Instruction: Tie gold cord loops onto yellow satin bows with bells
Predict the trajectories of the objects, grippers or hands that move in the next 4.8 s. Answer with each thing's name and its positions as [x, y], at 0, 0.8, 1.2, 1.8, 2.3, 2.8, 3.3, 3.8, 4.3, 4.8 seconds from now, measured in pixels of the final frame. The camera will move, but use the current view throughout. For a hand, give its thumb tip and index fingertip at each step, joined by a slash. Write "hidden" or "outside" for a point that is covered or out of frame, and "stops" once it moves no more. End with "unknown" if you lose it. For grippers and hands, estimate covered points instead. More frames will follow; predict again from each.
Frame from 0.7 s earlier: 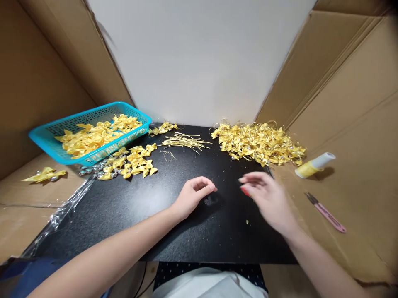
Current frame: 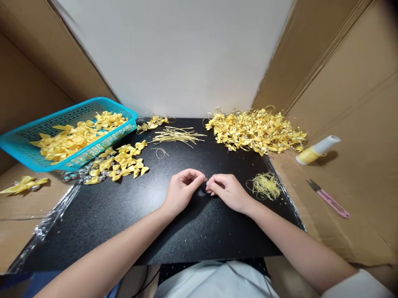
yellow thread spool: [317, 151] [317, 151] [317, 151] [317, 151] [317, 151] [317, 151] [317, 151] [317, 151] [317, 151] [329, 145]
red needle threader: [210, 190] [225, 181] [225, 182] [226, 183] [225, 185] [219, 182] [214, 179] [213, 174] [213, 170] [213, 170]
left hand: [206, 176]/[203, 180] [213, 186]/[211, 188] [213, 187]/[210, 189] [213, 188]/[210, 189] [213, 191]/[213, 192] [210, 186]/[209, 189] [209, 185]/[208, 188] [206, 181]/[202, 187] [200, 177]/[198, 178] [199, 175]/[198, 174]
right hand: [207, 183]/[209, 191] [216, 181]/[226, 193] [216, 182]/[226, 193] [216, 183]/[226, 193] [214, 183]/[224, 193] [211, 178]/[215, 188] [212, 180]/[212, 184] [211, 177]/[212, 183] [225, 164]/[225, 159] [335, 130]/[338, 131]

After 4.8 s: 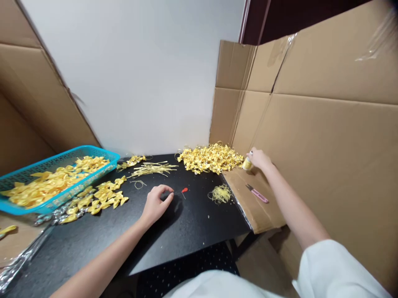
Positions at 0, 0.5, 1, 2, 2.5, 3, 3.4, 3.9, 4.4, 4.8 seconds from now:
yellow thread spool: [248, 161] [195, 126] [175, 136] [175, 144] [169, 148] [180, 140] [178, 179] [177, 183] [192, 179] [194, 176]
left hand: [172, 194]/[171, 194] [170, 134]/[169, 128] [159, 144]/[157, 131] [163, 156]/[161, 139] [158, 145]/[160, 148] [165, 159]/[163, 167] [166, 180]/[166, 187] [164, 182]/[168, 184] [124, 177]/[134, 176] [123, 175]/[123, 170]
right hand: [247, 153]/[250, 154] [210, 125]/[207, 123] [190, 142]/[189, 138] [189, 149]/[188, 144] [184, 153]/[177, 154] [189, 148]/[190, 141] [184, 182]/[187, 176] [183, 189]/[186, 182] [199, 169]/[200, 175] [204, 166]/[203, 173]

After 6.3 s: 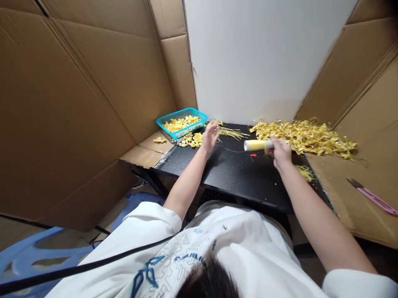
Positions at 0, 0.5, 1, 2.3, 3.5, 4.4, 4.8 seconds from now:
yellow thread spool: [259, 145] [254, 151] [260, 154] [250, 151] [259, 145] [261, 148] [259, 150]
length of yellow thread: [230, 151] [234, 146] [228, 144] [234, 161] [229, 156] [232, 141] [223, 151]
left hand: [212, 126]/[214, 121] [228, 134]/[218, 139] [186, 126]/[189, 136] [235, 147]/[226, 147] [231, 141]/[234, 130] [218, 137]/[206, 138] [201, 149]/[199, 143]
right hand: [271, 134]/[273, 143] [263, 139]/[267, 147] [269, 139]/[271, 145] [257, 141]/[262, 148] [272, 135]/[272, 144] [273, 139]/[274, 145] [271, 140]/[272, 145]

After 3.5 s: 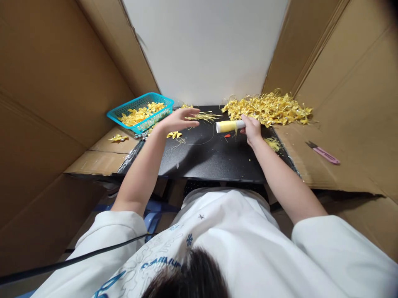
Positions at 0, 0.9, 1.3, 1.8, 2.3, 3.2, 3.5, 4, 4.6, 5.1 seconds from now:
yellow thread spool: [230, 126] [233, 128] [231, 130] [227, 134] [229, 133] [228, 135] [228, 134] [223, 132] [234, 129] [227, 133]
length of yellow thread: [202, 142] [201, 126] [194, 139] [205, 147] [200, 136] [171, 145] [170, 146] [171, 145] [209, 135] [195, 140]
left hand: [200, 126]/[202, 113] [185, 124]/[172, 127] [169, 141]/[166, 135] [216, 136]/[209, 143] [189, 139]/[177, 143] [217, 133]/[211, 141] [210, 134]/[202, 139] [215, 139]/[212, 144] [200, 134]/[189, 135] [210, 135]/[213, 125]
right hand: [240, 113]/[242, 122] [242, 117]/[243, 123] [240, 118]/[242, 123] [234, 118]/[238, 126] [237, 120]/[240, 127] [235, 118]/[240, 127] [236, 117]/[240, 126] [231, 117]/[235, 128] [247, 115]/[249, 123] [240, 113]/[241, 124]

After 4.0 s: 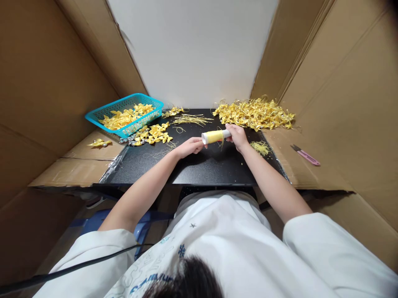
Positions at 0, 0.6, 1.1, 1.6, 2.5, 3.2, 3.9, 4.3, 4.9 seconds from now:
pink thread snips: [306, 155] [306, 155] [306, 155] [306, 155] [304, 153] [214, 143] [212, 142] [210, 139] [262, 131]
yellow thread spool: [216, 137] [227, 133] [221, 137] [217, 138] [198, 124] [196, 126] [195, 128] [196, 128] [211, 134]
length of yellow thread: [163, 151] [203, 139] [188, 144] [170, 151] [157, 153] [158, 151] [157, 151] [158, 151] [165, 149]
left hand: [209, 144]/[205, 148] [193, 138]/[181, 139] [204, 139]/[206, 129] [213, 142]/[213, 137] [198, 129]/[198, 128] [200, 128]/[202, 130] [202, 131]/[203, 130] [203, 132]/[203, 131] [215, 146]/[212, 140]
right hand: [224, 122]/[228, 132] [239, 119]/[240, 127] [232, 118]/[234, 128] [225, 118]/[229, 131] [302, 152]/[303, 159] [217, 145]/[220, 149] [213, 143]/[217, 149] [211, 141]/[215, 148] [209, 141]/[219, 136]

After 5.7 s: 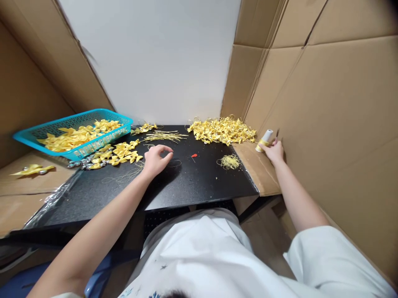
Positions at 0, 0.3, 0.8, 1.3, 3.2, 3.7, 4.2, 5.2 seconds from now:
pink thread snips: [277, 137] [270, 157] [269, 162] stops
length of yellow thread: [131, 172] [168, 165] [154, 165] [148, 168] [176, 166] [192, 201] [189, 208] [138, 149]
left hand: [172, 154]/[172, 154] [164, 150]/[164, 149] [146, 158]/[144, 155] [119, 171]/[114, 168] outside outside [156, 86]/[161, 97] [121, 75]/[110, 81]
right hand: [261, 144]/[270, 144] [270, 160]/[272, 161] [269, 163]/[270, 165] [178, 162]/[179, 162] unknown

